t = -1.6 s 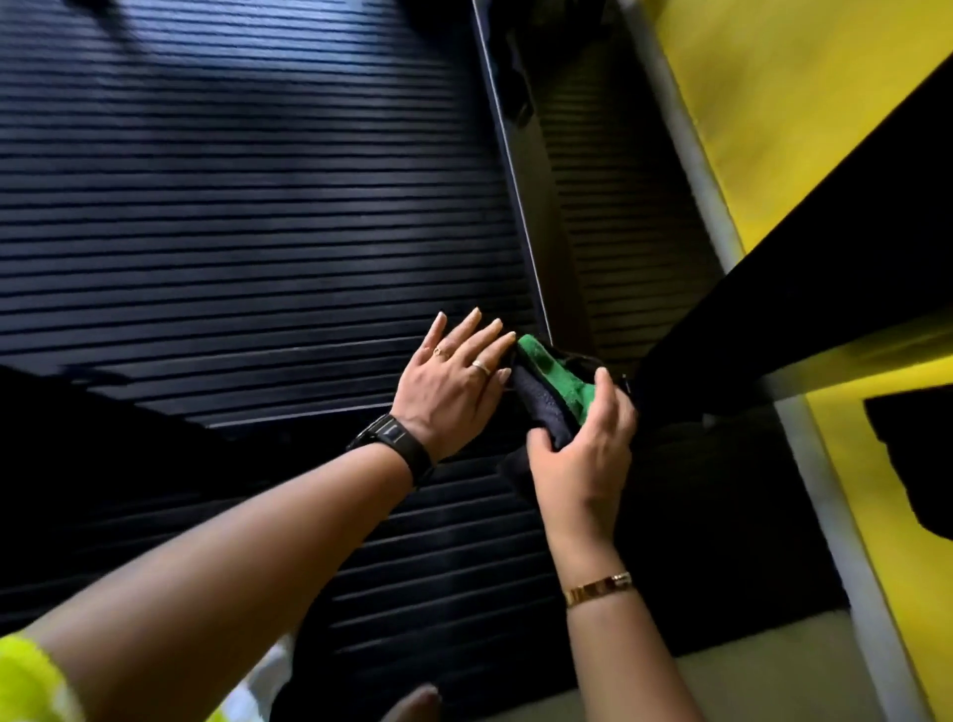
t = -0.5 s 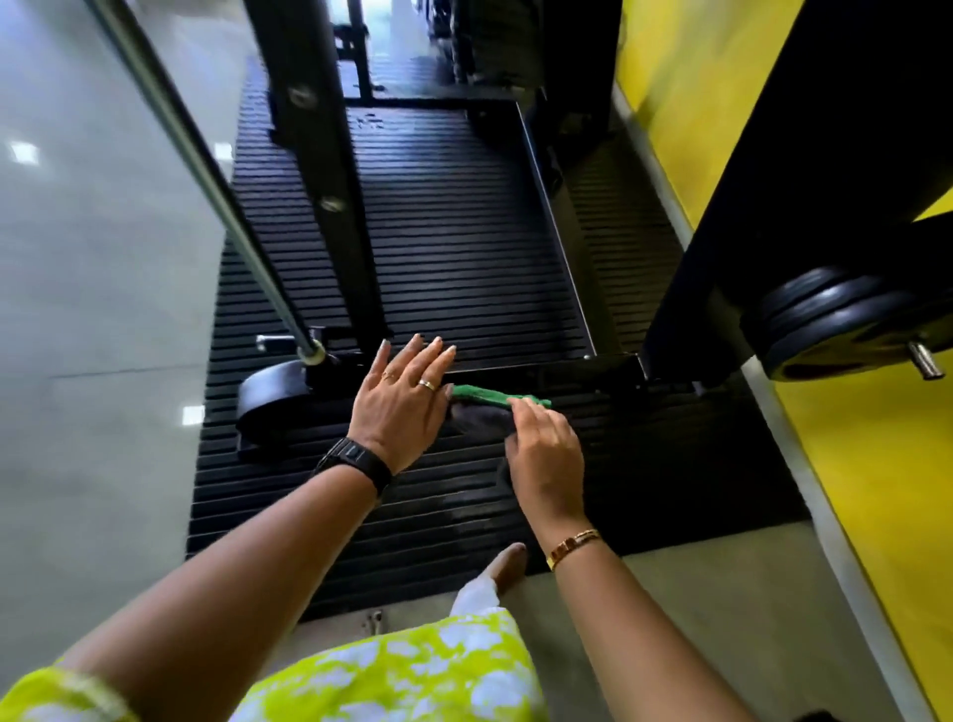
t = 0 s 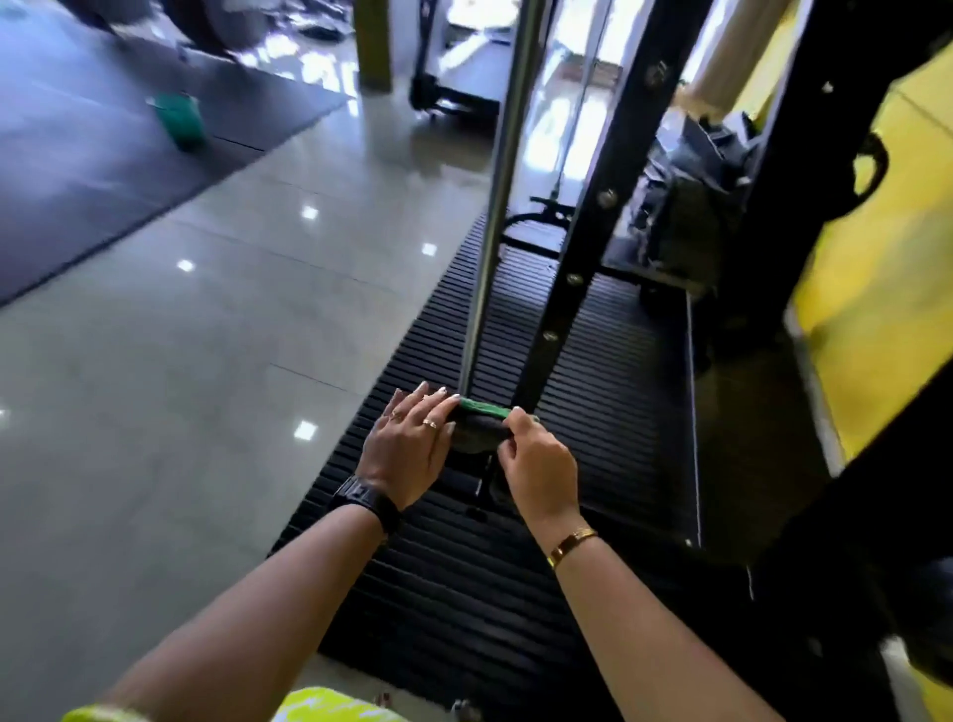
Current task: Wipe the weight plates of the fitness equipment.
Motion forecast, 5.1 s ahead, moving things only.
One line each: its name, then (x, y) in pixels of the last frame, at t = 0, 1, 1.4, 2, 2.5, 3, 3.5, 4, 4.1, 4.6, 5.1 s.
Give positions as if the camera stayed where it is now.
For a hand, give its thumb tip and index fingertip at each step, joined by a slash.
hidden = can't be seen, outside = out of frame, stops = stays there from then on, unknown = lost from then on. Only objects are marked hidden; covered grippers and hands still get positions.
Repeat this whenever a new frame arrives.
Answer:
green and dark gray towel: (485, 426) (142, 353) (48, 302) (92, 165) (109, 96) (228, 77) (344, 68) (438, 78) (456, 76) (529, 92) (633, 109)
left hand: (446, 421)/(450, 402) (32, 354)/(47, 345) outside (11, 116)/(32, 135) (58, 76)/(73, 84) (190, 53)/(207, 67) (319, 48)/(332, 62) (423, 56)/(435, 66) (442, 55)/(454, 63) (525, 67)/(541, 77) (628, 95)/(641, 97)
right hand: (498, 455)/(505, 432) (177, 349)/(161, 332) (95, 314)/(71, 295) (125, 181)/(114, 159) (124, 88)/(131, 82) (241, 72)/(246, 69) (355, 69)/(358, 65) (447, 77)/(454, 75) (464, 75)/(471, 73) (534, 91)/(541, 90) (640, 110)/(646, 108)

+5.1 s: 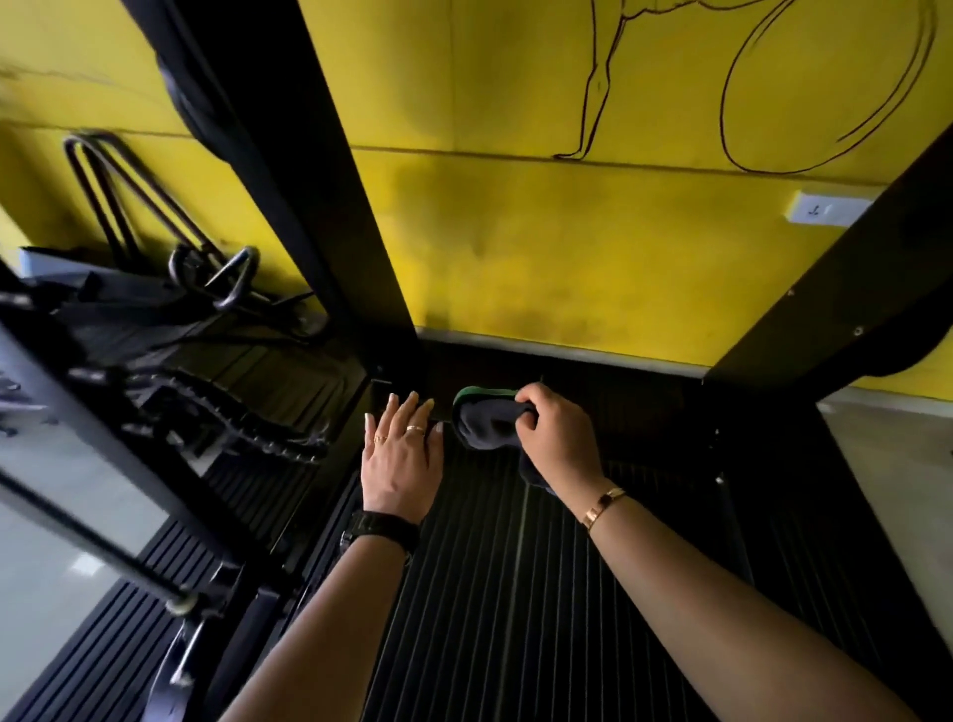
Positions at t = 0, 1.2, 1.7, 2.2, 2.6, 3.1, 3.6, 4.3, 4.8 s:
green and dark gray towel: (496, 421) (593, 257) (703, 202) (814, 164) outside outside outside outside outside
left hand: (436, 422)/(425, 396) (557, 236)/(568, 223) (667, 197)/(676, 200) (783, 158)/(800, 165) (949, 69)/outside outside outside outside outside
right hand: (531, 411)/(521, 399) (616, 257)/(619, 244) (726, 197)/(731, 189) (834, 159)/(848, 151) outside outside outside outside outside

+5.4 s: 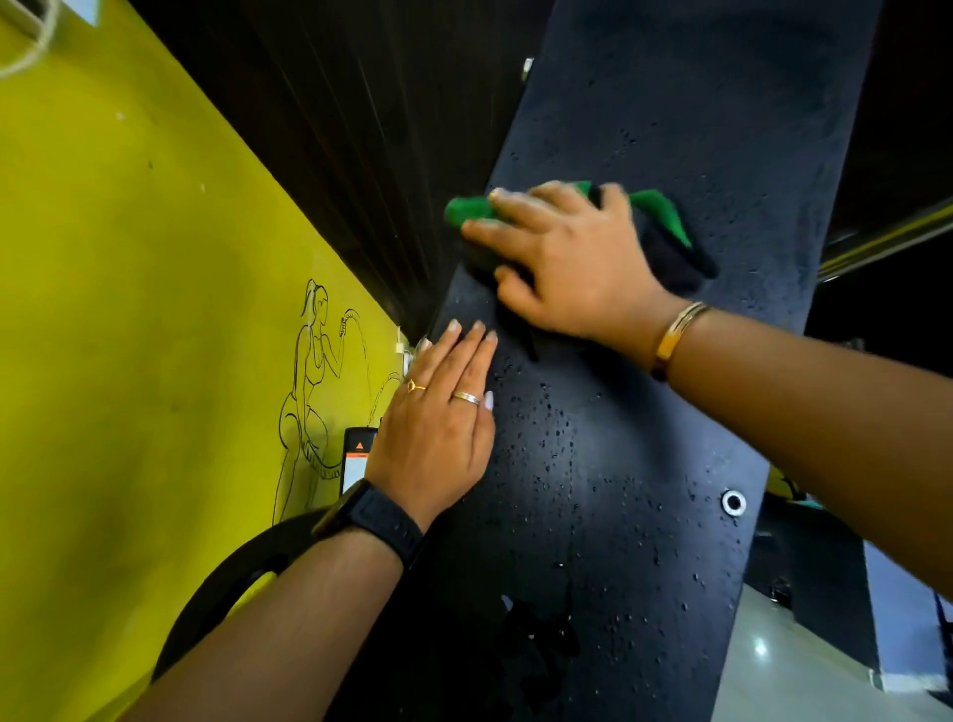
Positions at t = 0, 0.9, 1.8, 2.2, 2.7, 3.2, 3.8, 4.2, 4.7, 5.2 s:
green and dark gray towel: (581, 253) (760, 272) (790, 282) (734, 247) (655, 195) (605, 111) (696, 90) (709, 192) (707, 218) (778, 227)
left hand: (484, 386)/(483, 331) (528, 336)/(539, 294) (572, 261)/(581, 217) (570, 266)/(581, 226) (567, 273)/(572, 242) (578, 285)/(575, 262) (571, 269)/(568, 222) (583, 268)/(569, 195) (591, 277)/(552, 185) (602, 288)/(569, 212)
right hand: (498, 274)/(476, 225) (710, 251)/(717, 185) (728, 275)/(713, 208) (676, 265)/(642, 204) (621, 229)/(566, 181) (576, 178)/(510, 160) (653, 109)/(632, 38) (632, 221)/(637, 138) (647, 273)/(616, 191) (701, 256)/(717, 180)

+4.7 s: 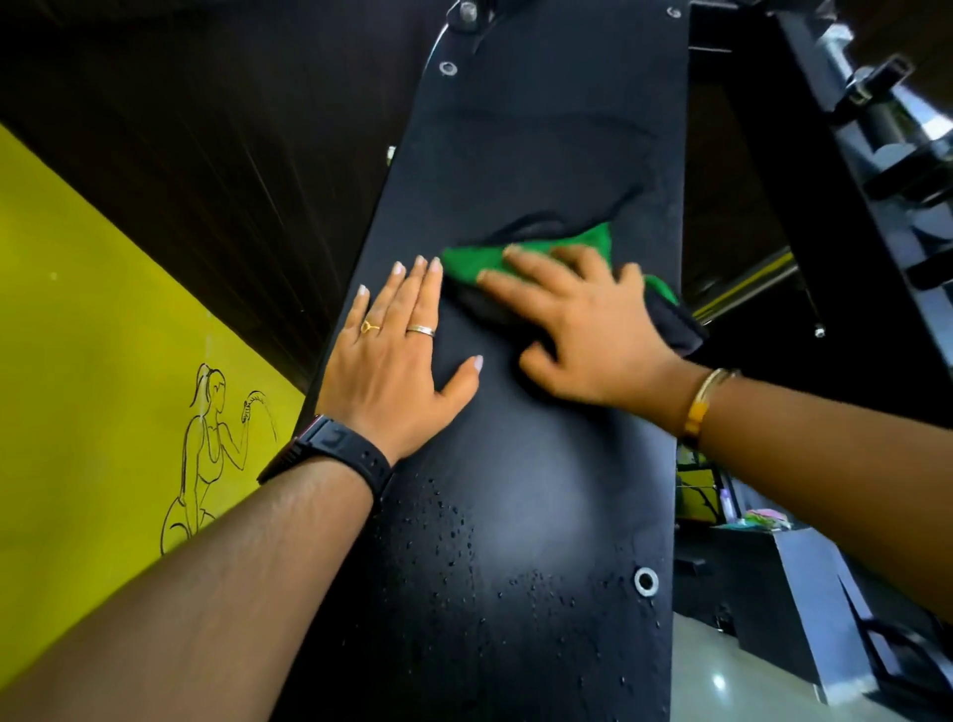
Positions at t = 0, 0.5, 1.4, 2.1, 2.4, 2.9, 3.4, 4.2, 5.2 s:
green and dark gray towel: (573, 290) (638, 295) (651, 199) (489, 123) (468, 120) (659, 138) (649, 297) (636, 507) (468, 451)
left hand: (470, 356)/(422, 264) (483, 365)/(445, 290) (501, 263)/(499, 201) (486, 250)/(501, 221) (479, 256)/(492, 237) (485, 265)/(495, 206) (495, 266)/(495, 219) (440, 396)/(471, 356) (370, 367)/(415, 318)
right hand: (526, 347)/(486, 268) (575, 326)/(579, 254) (610, 237)/(573, 189) (470, 165)/(411, 112) (462, 152)/(400, 117) (620, 139)/(627, 96) (583, 330)/(586, 269) (589, 600)/(542, 510) (360, 494)/(351, 427)

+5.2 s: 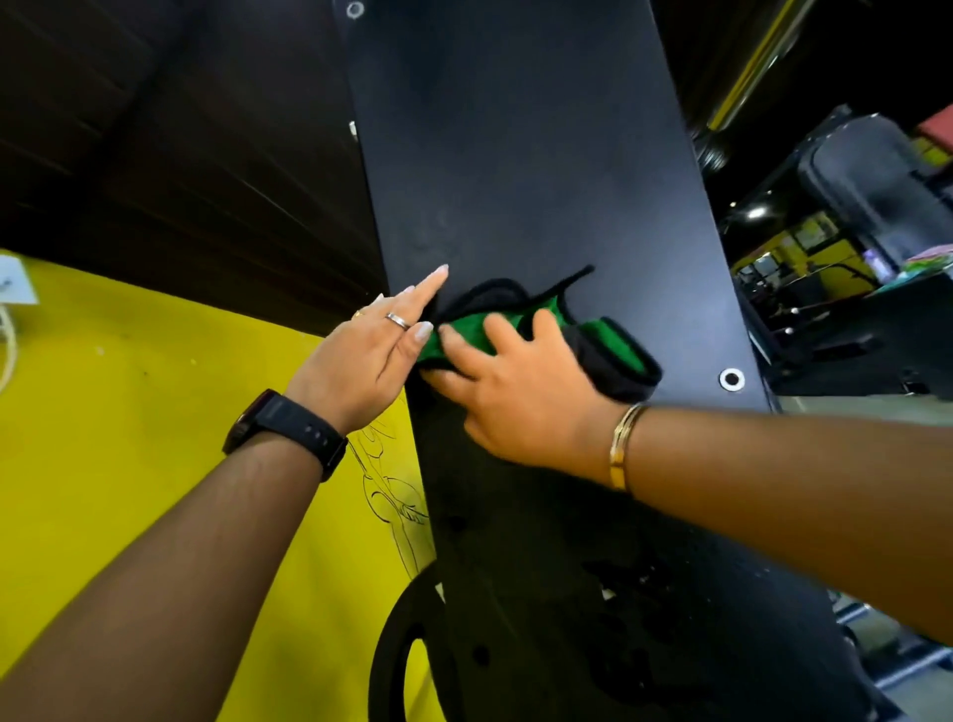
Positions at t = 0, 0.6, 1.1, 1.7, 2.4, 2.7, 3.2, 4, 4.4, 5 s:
green and dark gray towel: (536, 345) (534, 247) (533, 500) (723, 349) (722, 348) (747, 506) (690, 324) (759, 666) (716, 404) (744, 655)
left hand: (427, 322)/(441, 266) (389, 337)/(392, 286) (472, 347)/(474, 302) (545, 387)/(540, 326) (546, 388)/(539, 330) (546, 390)/(539, 331) stops
right hand: (470, 411)/(441, 369) (481, 291)/(458, 259) (524, 579)/(473, 544) (655, 390)/(643, 327) (659, 377)/(649, 306) (678, 541)/(655, 480) (626, 339)/(607, 293) (701, 703)/(681, 658) (644, 416)/(638, 357) (681, 700)/(662, 660)

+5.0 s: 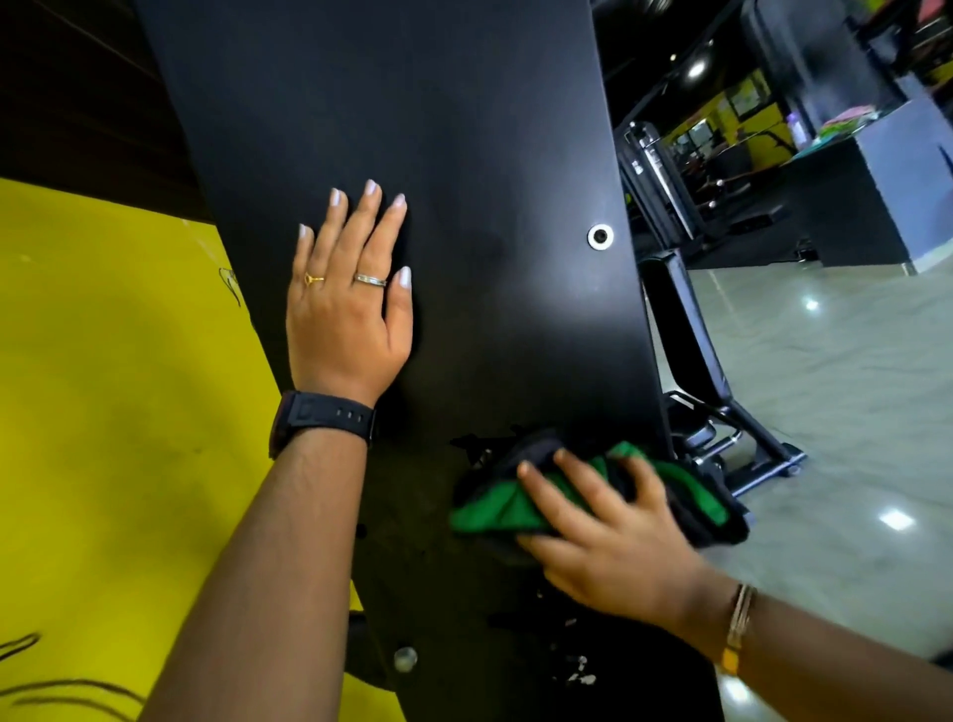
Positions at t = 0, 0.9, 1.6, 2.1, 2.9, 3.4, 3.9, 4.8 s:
green and dark gray towel: (596, 499) (562, 367) (448, 425) (438, 579) (578, 315) (545, 466) (380, 281) (387, 279)
left hand: (396, 260)/(386, 195) (395, 302)/(410, 239) (377, 329)/(413, 283) (366, 320)/(408, 281) (388, 346)/(381, 283) (384, 448)/(333, 408) (406, 473)/(358, 430) (406, 476)/(363, 432)
right hand: (540, 541)/(524, 513) (478, 390)/(468, 359) (372, 454)/(364, 428) (385, 634)/(382, 624) (541, 299)/(538, 252) (496, 493)/(482, 467) (334, 329)/(299, 288) (375, 328)/(337, 325)

